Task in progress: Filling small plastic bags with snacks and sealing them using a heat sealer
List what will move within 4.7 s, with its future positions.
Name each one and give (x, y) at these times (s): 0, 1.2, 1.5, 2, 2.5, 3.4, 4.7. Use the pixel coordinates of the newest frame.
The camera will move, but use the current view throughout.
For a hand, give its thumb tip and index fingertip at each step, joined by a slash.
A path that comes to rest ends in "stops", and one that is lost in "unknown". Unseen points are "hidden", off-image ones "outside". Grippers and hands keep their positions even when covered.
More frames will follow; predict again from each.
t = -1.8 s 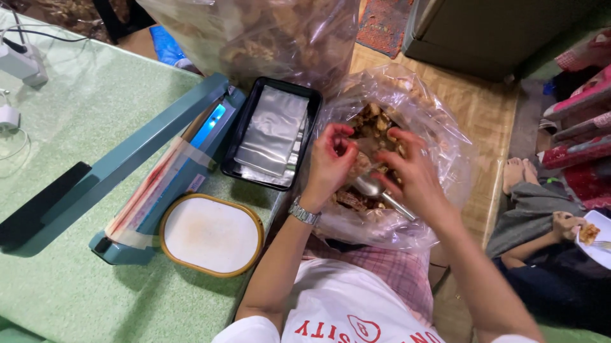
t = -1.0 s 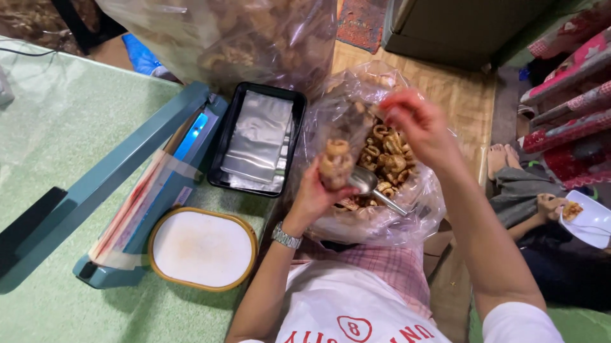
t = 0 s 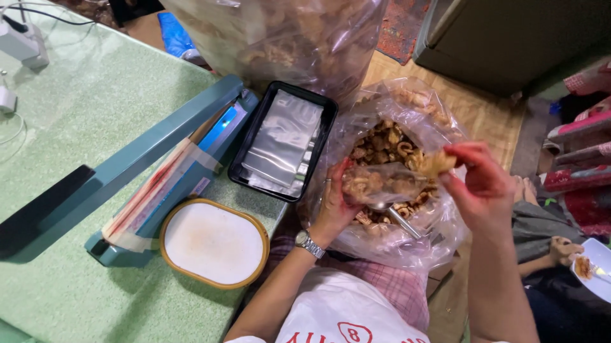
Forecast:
small clear plastic snack bag: (377, 183) (264, 216) (167, 235) (139, 247) (124, 273) (153, 250) (129, 238)
teal heat sealer with hinged arm: (145, 171) (145, 171) (145, 171) (145, 171) (145, 171) (145, 171) (172, 158)
left hand: (369, 201)/(346, 160) (263, 241)/(239, 197) (159, 249)/(173, 212) (135, 281)/(140, 226) (132, 245)/(126, 238) (123, 220)/(122, 229) (108, 197)/(110, 183)
right hand: (442, 172)/(445, 150) (288, 234)/(297, 170) (213, 248)/(193, 187) (208, 257)/(189, 203) (171, 225)/(157, 210) (164, 192)/(169, 190) outside

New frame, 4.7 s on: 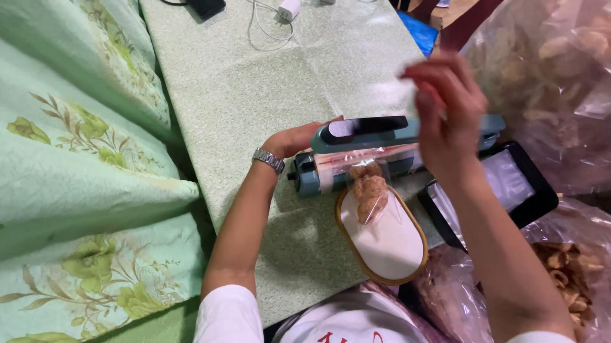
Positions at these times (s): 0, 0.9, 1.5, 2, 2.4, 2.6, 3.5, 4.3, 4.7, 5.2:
small clear plastic snack bag: hidden hidden hidden hidden hidden hidden hidden (479, 194) (505, 214) (576, 293)
teal heat sealer with hinged arm: (396, 145) (399, 151) (396, 151) (397, 156) (400, 156) (405, 156) (399, 148) stops
left hand: (333, 138)/(336, 128) (340, 131)/(344, 129) (357, 124)/(341, 123) (357, 119)/(339, 124) (356, 117)/(337, 125) (360, 117)/(339, 125) (478, 211)/(491, 207) (444, 214)/(449, 207) (488, 219)/(491, 220) (603, 291)/(605, 284)
right hand: (416, 87)/(399, 84) (311, 118)/(316, 96) (371, 102)/(358, 85) (376, 181)/(372, 177) (369, 182)/(370, 177) (364, 180)/(365, 173) outside (467, 221)/(467, 216) (525, 230)/(529, 227) (505, 318)/(514, 325)

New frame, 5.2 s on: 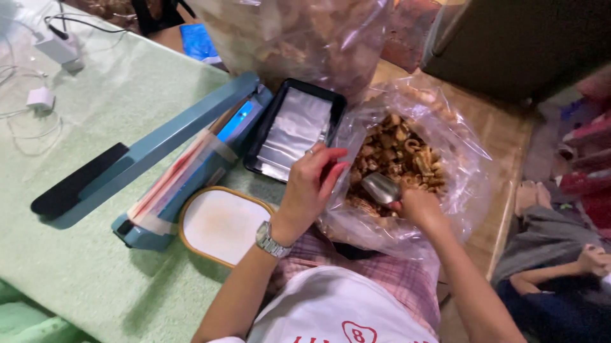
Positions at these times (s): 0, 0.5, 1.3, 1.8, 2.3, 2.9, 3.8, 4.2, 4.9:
metal scoop: (384, 191) (396, 174) (383, 165) (379, 179) (369, 183) (368, 185) (453, 184) (449, 187) (463, 170)
small clear plastic snack bag: (334, 176) (337, 182) (342, 186) (333, 184) (331, 179) (325, 173) (394, 176) (394, 189) (381, 178)
left hand: (345, 162)/(346, 156) (344, 178)/(336, 180) (353, 181)/(349, 180) (337, 178)/(341, 171) (337, 178)/(339, 172) (330, 171)/(330, 166) (390, 174)/(398, 170) (396, 182)/(398, 177) (371, 175)/(374, 170)
right hand: (391, 206)/(403, 206) (418, 194)/(419, 175) (400, 176)/(396, 170) (399, 193)/(399, 182) (387, 198)/(386, 191) (386, 197)/(382, 186) (472, 207)/(469, 189) (462, 207)/(460, 208) (483, 196)/(479, 198)

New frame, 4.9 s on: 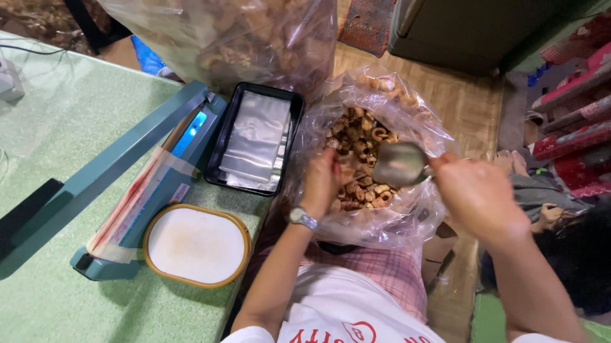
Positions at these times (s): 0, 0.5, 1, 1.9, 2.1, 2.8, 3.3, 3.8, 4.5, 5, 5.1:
metal scoop: (403, 164) (355, 192) stops
small clear plastic snack bag: (347, 171) (345, 167) (358, 186) (369, 159) (370, 158) (361, 165) (338, 159) (341, 175) (351, 175) (293, 168) (270, 167)
left hand: (337, 170)/(339, 165) (337, 157)/(336, 156) (351, 207)/(368, 162) (359, 187)/(353, 174) (355, 180)/(352, 179) (356, 189)/(346, 148) (364, 195)/(344, 153) (359, 208)/(340, 159) (359, 209)/(338, 157) (300, 196)/(297, 174) (279, 200)/(269, 166)
right hand: (442, 180)/(439, 182) (364, 192)/(375, 160) (359, 168)/(367, 169) (392, 124)/(416, 142) (404, 121)/(423, 142) (371, 161)/(381, 154) (396, 140)/(392, 128) (374, 176)/(378, 171) (373, 187)/(373, 140) (318, 208)/(326, 142) (293, 207)/(301, 141)

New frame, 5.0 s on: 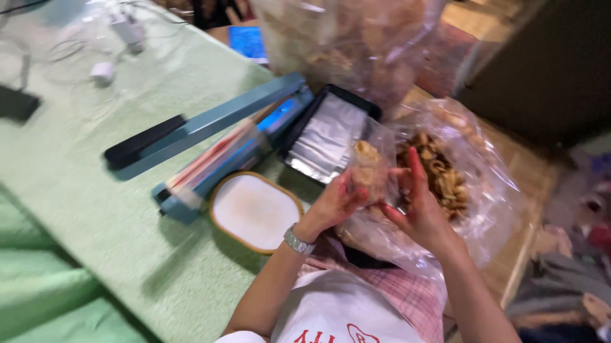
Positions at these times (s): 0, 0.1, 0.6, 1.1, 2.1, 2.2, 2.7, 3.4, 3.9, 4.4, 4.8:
small clear plastic snack bag: (368, 167) (353, 159) (253, 187) (237, 177) (223, 186) (222, 183) (212, 190) (252, 197) (261, 198) (271, 195) (271, 189)
left hand: (369, 193)/(368, 174) (357, 188)/(350, 159) (237, 204)/(227, 170) (212, 208)/(208, 174) (210, 214)/(209, 173) (203, 204)/(209, 176) (207, 194)/(205, 192) (265, 221)/(233, 170) (274, 218)/(253, 175) (275, 212)/(260, 180) (276, 215)/(259, 178)
right hand: (383, 209)/(412, 150) (360, 201)/(389, 143) (263, 215)/(269, 160) (255, 218)/(263, 162) (262, 179)/(250, 164) (241, 186)/(240, 157) (228, 189)/(230, 187) (258, 173)/(257, 170) (284, 200)/(268, 191) (286, 202)/(270, 192) (296, 185)/(280, 175)

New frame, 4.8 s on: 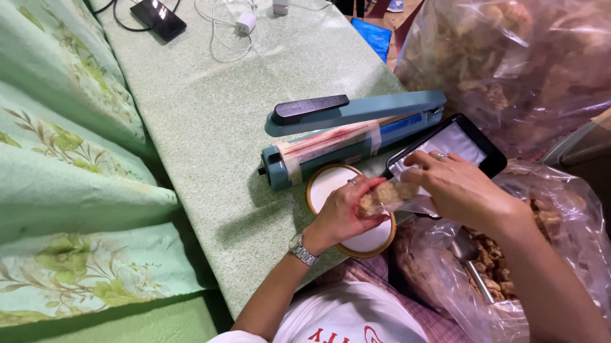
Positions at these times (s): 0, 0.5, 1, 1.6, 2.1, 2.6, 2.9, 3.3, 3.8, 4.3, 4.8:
small clear plastic snack bag: (390, 195) (389, 194) (379, 193) (356, 179) (353, 181) (358, 185) (367, 206) (344, 201) (333, 177) stops
left hand: (387, 222)/(385, 181) (393, 233)/(390, 190) (384, 226)/(386, 187) (373, 198)/(343, 155) (335, 182)/(338, 156) (349, 169)/(348, 167) (351, 193)/(335, 198) (315, 159)/(303, 166) (297, 142)/(285, 143) (304, 145)/(305, 131) (293, 131)/(298, 135)
right hand: (417, 202)/(403, 186) (400, 193)/(398, 184) (425, 199)/(409, 196) (395, 180)/(372, 157) (389, 179)/(374, 156) (373, 165)/(368, 162) (412, 192)/(405, 192) (358, 156)/(361, 158) (333, 136)/(334, 134) (341, 147)/(338, 140) (275, 75)/(273, 50)

